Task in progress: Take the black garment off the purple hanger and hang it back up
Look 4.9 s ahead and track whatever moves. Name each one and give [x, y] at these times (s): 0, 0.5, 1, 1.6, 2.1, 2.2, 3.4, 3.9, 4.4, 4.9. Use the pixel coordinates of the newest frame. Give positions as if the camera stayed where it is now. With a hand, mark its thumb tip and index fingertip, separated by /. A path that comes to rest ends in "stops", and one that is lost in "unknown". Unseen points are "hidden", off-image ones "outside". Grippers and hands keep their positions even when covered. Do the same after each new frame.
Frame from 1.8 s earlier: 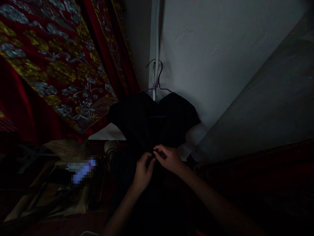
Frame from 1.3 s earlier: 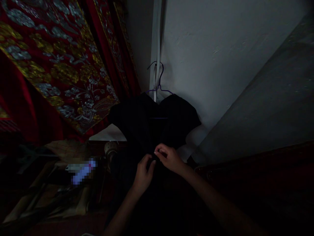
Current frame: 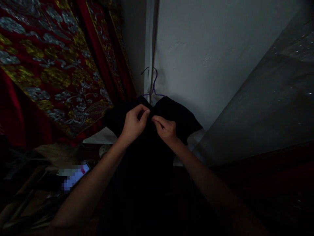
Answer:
black garment: [148, 161] [140, 163] [138, 172] [150, 204] [159, 189] [163, 189] [145, 165] [153, 161] [154, 160] [152, 159]
left hand: [149, 110]/[150, 115] [133, 96]/[132, 103] [111, 139]/[112, 140] [165, 156]/[169, 160] [158, 164]/[162, 170] [158, 169]/[159, 175] [116, 121]/[122, 118] [120, 108]/[129, 104] [123, 106]/[123, 102] [113, 110]/[118, 108]
right hand: [154, 120]/[149, 120] [151, 134]/[147, 135] [157, 150]/[157, 150] [170, 157]/[156, 153] [165, 158]/[166, 161] [169, 150]/[169, 155] [176, 121]/[181, 129] [192, 112]/[190, 109] unknown

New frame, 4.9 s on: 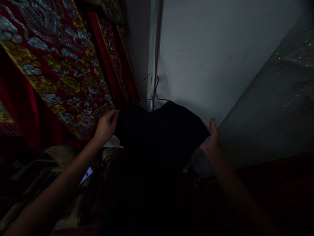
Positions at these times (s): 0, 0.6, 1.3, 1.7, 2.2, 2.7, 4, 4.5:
black garment: [155, 163] [161, 164] [113, 176] [127, 192] [149, 176] [148, 163] [158, 172] [152, 172]
purple wire hanger: [155, 98] [147, 93] [109, 126] [102, 163] [116, 123] [133, 95] [152, 99] [152, 99]
left hand: [118, 114]/[122, 112] [132, 103]/[141, 102] [115, 137]/[115, 142] [100, 167]/[101, 173] [117, 125]/[112, 134] [105, 119]/[99, 112] [147, 174]/[143, 162] [153, 181]/[148, 163]
right hand: [208, 114]/[190, 120] [200, 135]/[188, 132] [175, 121]/[174, 112] [173, 127]/[168, 118] [193, 125]/[173, 138] [191, 97]/[183, 102] [184, 170]/[186, 166] [155, 181]/[158, 176]

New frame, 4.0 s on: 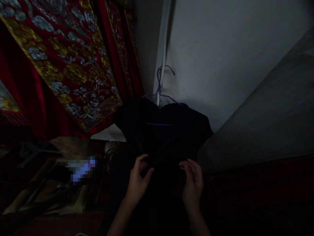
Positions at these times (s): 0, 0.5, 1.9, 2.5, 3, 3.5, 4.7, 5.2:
black garment: [162, 167] [157, 167] [156, 166] [157, 166] [156, 165] [155, 166] [155, 160] [159, 164]
left hand: [152, 168]/[148, 157] [157, 175]/[152, 158] [157, 174]/[157, 168] [157, 174]/[154, 173] [154, 173]/[151, 176] [154, 174]/[151, 178] [157, 182]/[154, 187] [151, 122]/[154, 112]
right hand: [189, 166]/[190, 162] [160, 175]/[163, 170] [163, 170]/[160, 171] [163, 169]/[162, 170] [161, 167]/[159, 167] [162, 163]/[161, 163] [169, 108]/[169, 109] [169, 114]/[167, 114]

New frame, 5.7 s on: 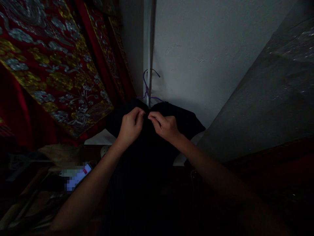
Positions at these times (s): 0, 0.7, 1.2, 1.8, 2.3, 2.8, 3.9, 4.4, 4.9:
black garment: [148, 164] [143, 165] [141, 168] [142, 170] [147, 183] [151, 176] [143, 166] [149, 161] [159, 165]
left hand: [143, 112]/[145, 118] [124, 94]/[123, 97] unknown
right hand: [150, 118]/[147, 116] [147, 132]/[145, 132] [135, 150]/[133, 149] [148, 147]/[146, 147] [144, 159]/[142, 147] unknown

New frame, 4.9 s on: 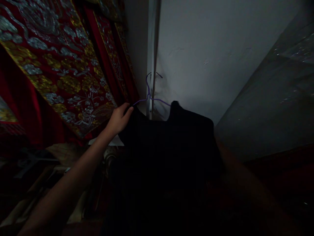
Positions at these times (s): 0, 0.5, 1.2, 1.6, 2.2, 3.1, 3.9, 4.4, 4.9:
black garment: [162, 167] [157, 160] [118, 184] [151, 157] [150, 158] [147, 162] [160, 163] [152, 165] [143, 172]
purple wire hanger: [150, 98] [147, 95] [117, 129] [167, 93] [152, 96] [156, 97] stops
left hand: [134, 107]/[134, 107] [125, 108]/[126, 109] [138, 104]/[157, 124] [119, 119]/[134, 121] [132, 145]/[129, 143] [135, 161]/[123, 153] [157, 152]/[158, 151] [151, 111]/[150, 115] [119, 137]/[118, 140]

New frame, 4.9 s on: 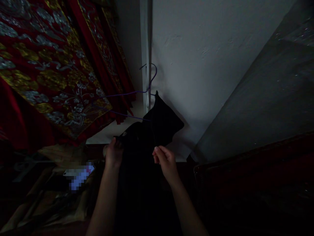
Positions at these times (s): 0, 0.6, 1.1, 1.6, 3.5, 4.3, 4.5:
black garment: [142, 170] [150, 182] [156, 173] [145, 166] [154, 156] [139, 179] [133, 172]
purple wire hanger: [149, 91] [149, 91] [149, 91] [149, 91] [153, 92] [136, 136] [118, 124]
left hand: [116, 136]/[116, 139] [150, 141]/[152, 140] [153, 147]/[156, 143] [136, 142]/[134, 144] [120, 108]/[121, 107] [135, 146]/[139, 145] [120, 129]/[117, 139]
right hand: [155, 147]/[154, 156] [155, 145]/[155, 150] [171, 104]/[163, 103] unknown

